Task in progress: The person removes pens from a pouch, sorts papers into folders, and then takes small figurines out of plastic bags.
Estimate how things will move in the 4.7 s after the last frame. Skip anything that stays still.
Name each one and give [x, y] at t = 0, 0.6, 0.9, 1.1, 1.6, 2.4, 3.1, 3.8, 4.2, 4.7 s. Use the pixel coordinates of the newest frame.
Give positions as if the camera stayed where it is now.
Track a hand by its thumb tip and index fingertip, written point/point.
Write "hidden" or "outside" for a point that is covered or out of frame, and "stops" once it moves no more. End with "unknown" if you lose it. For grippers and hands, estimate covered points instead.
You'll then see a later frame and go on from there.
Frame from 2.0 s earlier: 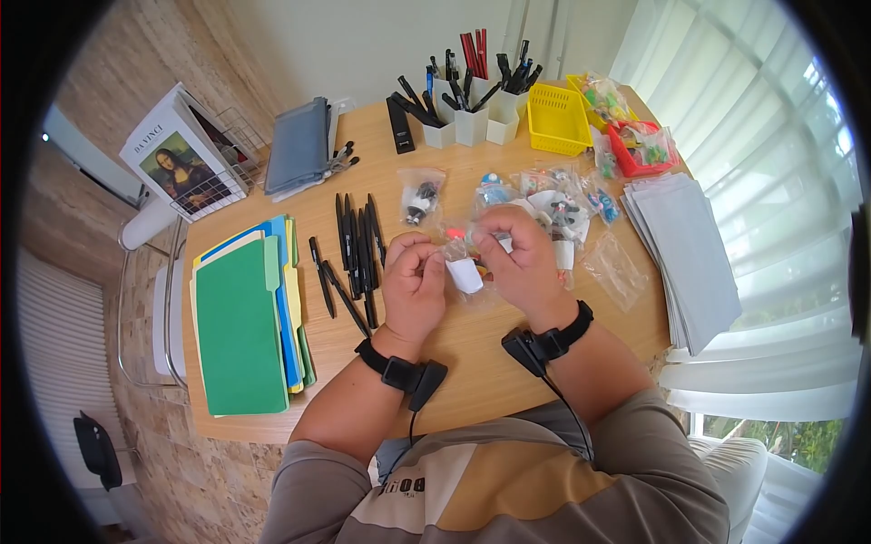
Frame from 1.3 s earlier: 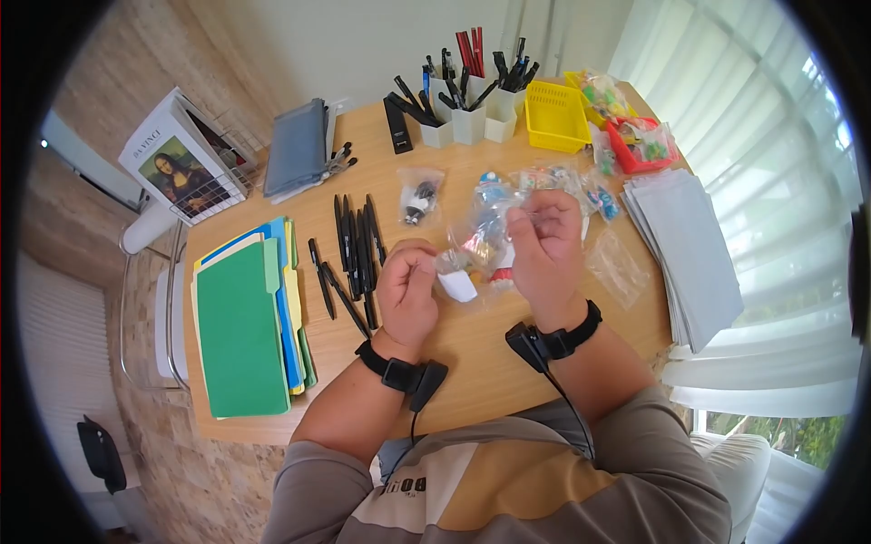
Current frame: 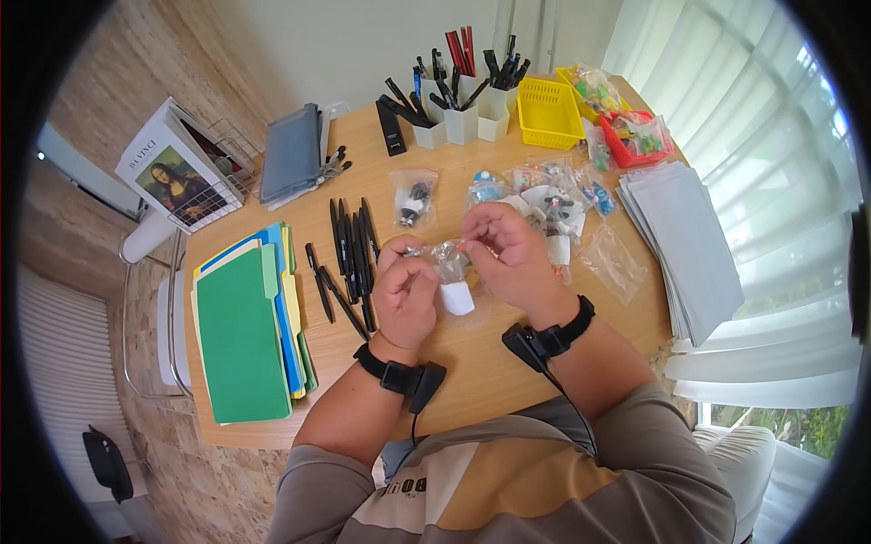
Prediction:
bunch of clear zip bags with white labels: [455, 287] [458, 289] [453, 283] [456, 286] [454, 283] [433, 266] [440, 248] [458, 272] [465, 285] [466, 300]
yellow and red figurine: hidden hidden hidden hidden hidden hidden [471, 283] [471, 283] [465, 267] [458, 248]
left hand: [431, 268]/[434, 270] [432, 265]/[434, 265] [426, 262]/[429, 257] [431, 265]/[432, 262] [427, 261]/[428, 258] [403, 252]/[398, 244] [429, 262]/[391, 232] [444, 274]/[437, 276] [467, 288]/[476, 272] [465, 308]/[484, 294]
right hand: [468, 247]/[465, 223] [454, 264]/[452, 247] [455, 259]/[457, 245] [460, 256]/[458, 244] [460, 253]/[459, 240] [450, 274]/[456, 218] [483, 235]/[492, 199] [471, 254]/[467, 213] [471, 252]/[467, 223] [480, 241]/[472, 231]

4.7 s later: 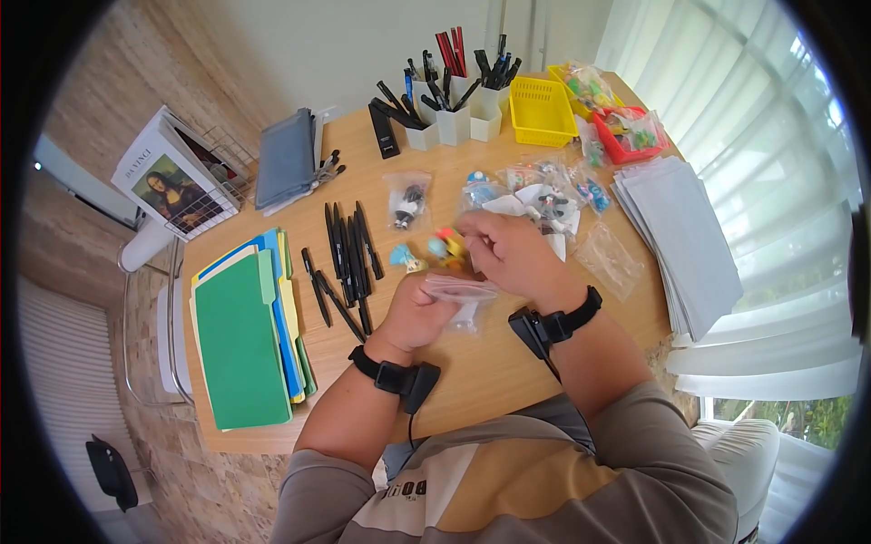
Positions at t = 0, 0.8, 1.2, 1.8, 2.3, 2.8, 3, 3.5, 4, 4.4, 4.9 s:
bunch of clear zip bags with white labels: [461, 301] [463, 312] [468, 307] [466, 300] [469, 296] [433, 279] [443, 291] [464, 315] [467, 318] [468, 304] [453, 288]
clear zip bag with white label: hidden [484, 262] [484, 269] [471, 249] [470, 239] [460, 245] [456, 247] [446, 253] [469, 232] [457, 223] [456, 233]
red and black figurine: hidden [494, 281] [487, 276] [474, 267] [468, 262] [457, 260] [452, 260] [441, 258] [472, 258] hidden hidden
yellow and red figurine: [452, 249] [431, 235] stops
yellow figurine with teal ball: [441, 242] [416, 217] stops
left hand: [461, 309]/[479, 295] [465, 310]/[480, 293] [465, 306]/[480, 287] [466, 296]/[479, 276] [457, 297]/[476, 283] [426, 273]/[440, 250] [427, 284]/[444, 261] [462, 310]/[477, 296] [466, 315]/[478, 307] [464, 304]/[478, 284] [441, 283]/[451, 270]
right hand: [473, 241]/[466, 232] [491, 242]/[490, 223] [491, 251]/[482, 237] [485, 227]/[480, 227] [481, 222]/[480, 211] [465, 262]/[456, 241] [465, 255]/[455, 238] [459, 257]/[458, 242] [483, 221]/[484, 220] [495, 208]/[501, 203] [495, 213]/[505, 177]

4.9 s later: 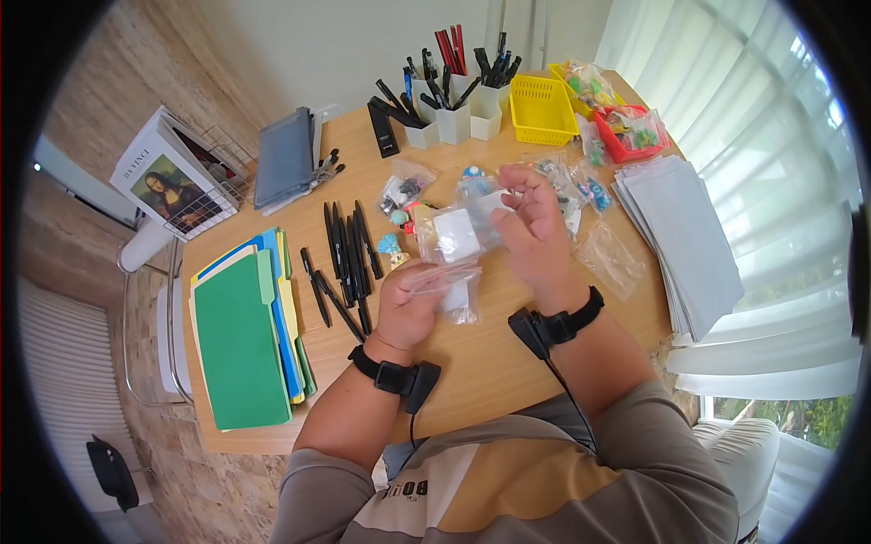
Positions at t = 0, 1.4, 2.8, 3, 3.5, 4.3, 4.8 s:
bunch of clear zip bags with white labels: [453, 288] [432, 275] [461, 289] [461, 291] [470, 313] stops
blue figurine in clear bag: [469, 213] [469, 213] [469, 213] [469, 213] [469, 213] [474, 221] [458, 243]
left hand: [441, 283]/[451, 270] [424, 264]/[417, 245] [443, 277]/[450, 257] [448, 275]/[456, 260] [474, 300]/[482, 289] [479, 304]/[483, 298] [479, 305]/[478, 301]
right hand: [495, 212]/[505, 176] [457, 270]/[445, 260] [454, 265]/[451, 258] [452, 266]/[446, 257] [487, 244]/[479, 222] [486, 243]/[484, 239] [477, 223]/[478, 221]

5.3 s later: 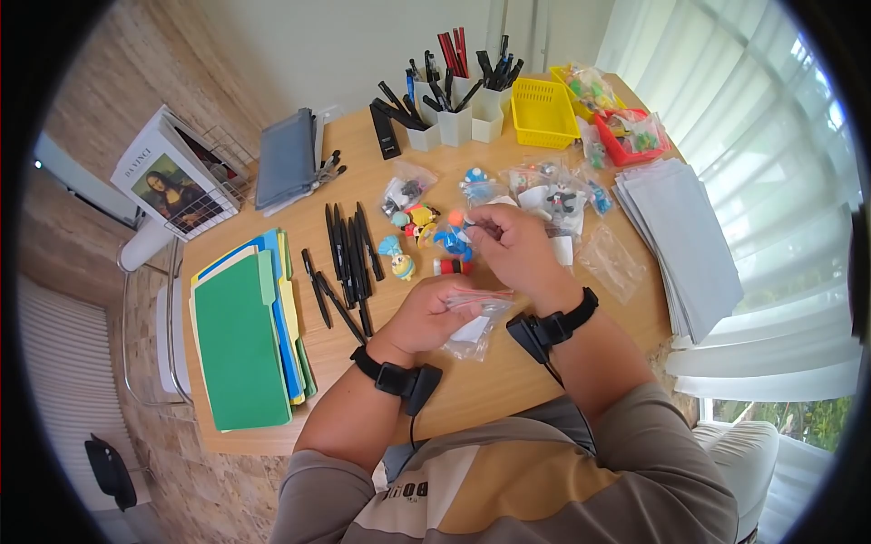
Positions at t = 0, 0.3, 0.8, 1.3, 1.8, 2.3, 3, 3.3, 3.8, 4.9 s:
bunch of clear zip bags with white labels: [471, 322] [471, 322] [470, 323] [470, 324] [469, 323] [469, 322] [464, 301] [465, 296] [468, 304] [469, 318]
blue figurine in clear bag: [456, 239] [468, 241] [466, 243] [459, 231] [470, 224] [468, 225] [476, 227] [470, 228] [455, 241] [444, 258]
left hand: [481, 308]/[480, 302] [481, 307]/[477, 304] [479, 309]/[482, 301] [480, 307]/[478, 304] [480, 309]/[480, 304] [477, 308]/[484, 299] [468, 290]/[479, 276] [467, 287]/[475, 273] [468, 294]/[471, 285] [472, 310]/[481, 303]
right hand: [474, 232]/[473, 217] [487, 222]/[487, 218] [478, 228]/[480, 215] [480, 227]/[479, 222] [495, 215]/[496, 212] [500, 206]/[503, 204] [506, 196]/[507, 193] [485, 208]/[499, 188] [474, 226]/[473, 216] [463, 270]/[451, 246]

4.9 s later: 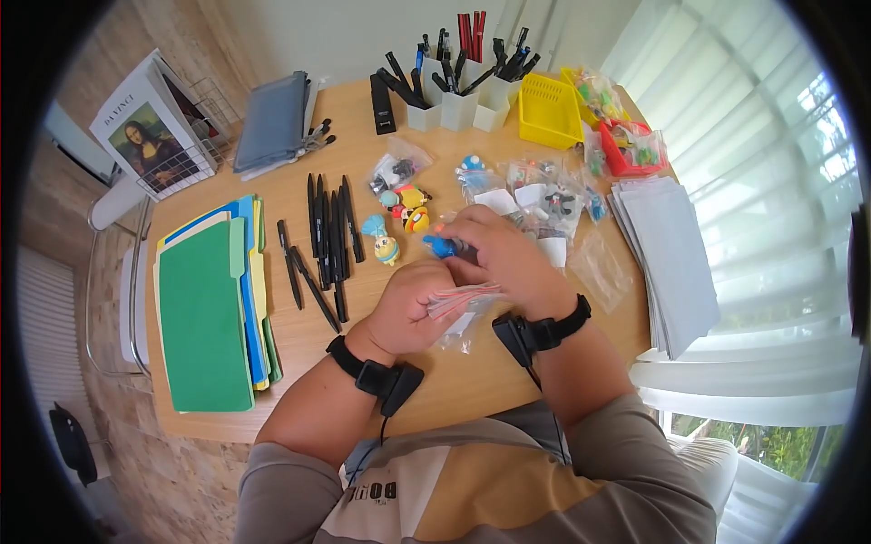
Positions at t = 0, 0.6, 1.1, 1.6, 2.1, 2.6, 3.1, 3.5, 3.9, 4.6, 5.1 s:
bunch of clear zip bags with white labels: [460, 314] [470, 331] [468, 327] [468, 325] [468, 324] [466, 320] [464, 320] [465, 316] [461, 308] [462, 315] [461, 316]
blue figurine in clear bag: [444, 246] [445, 239] [449, 228] [447, 229] [443, 238] [441, 243] [438, 243] [441, 240] [450, 238] [445, 246] [447, 246]
left hand: [464, 305]/[474, 298] [475, 327]/[464, 323] [474, 321]/[466, 317] [474, 321]/[466, 314] [474, 319]/[467, 313] [473, 310]/[478, 305] [472, 309]/[480, 302] [469, 304]/[477, 297] [465, 295]/[470, 285] stops
right hand: [455, 261]/[445, 234] [468, 262]/[456, 235] [469, 245]/[463, 224] [460, 238]/[465, 225] [462, 235]/[463, 235] [457, 258]/[469, 259] [454, 254]/[462, 256] [459, 249]/[465, 252] [467, 258]/[471, 258] [457, 265]/[453, 264] [464, 263]/[463, 262]

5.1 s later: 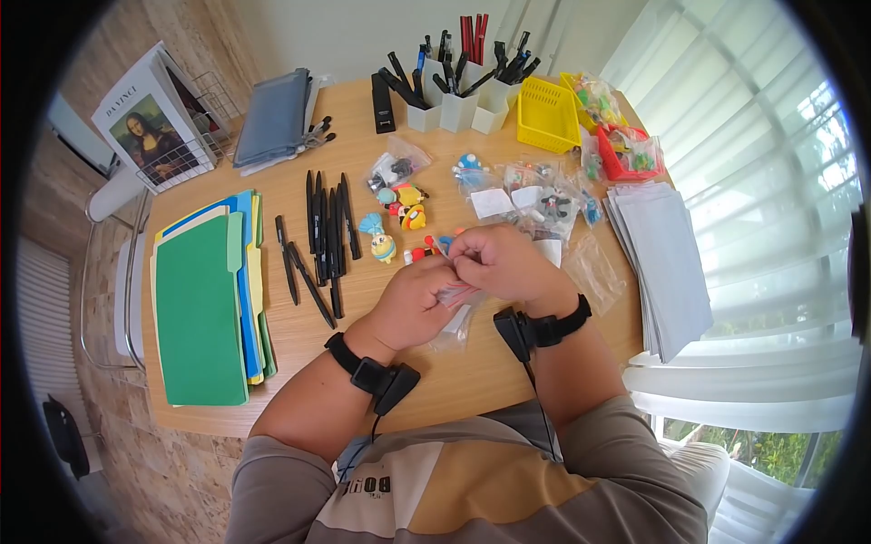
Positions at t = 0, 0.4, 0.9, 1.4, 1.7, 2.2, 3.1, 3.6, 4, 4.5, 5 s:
bunch of clear zip bags with white labels: [456, 314] [451, 310] [451, 307] [452, 308] [445, 314] [439, 322] [437, 327] stops
left hand: [462, 297]/[469, 286] [457, 295]/[461, 277] [445, 285]/[445, 252] [447, 282]/[446, 248] [434, 280]/[442, 272] [431, 274]/[439, 272] [433, 262]/[439, 270] [435, 264]/[440, 270] stops
right hand: [460, 263]/[459, 261] [459, 262]/[459, 258] [457, 259]/[461, 260] [462, 246]/[464, 249] [455, 262]/[466, 260] [460, 256]/[465, 257] [450, 281]/[458, 275] [451, 281]/[455, 276] [449, 270]/[451, 266] stops

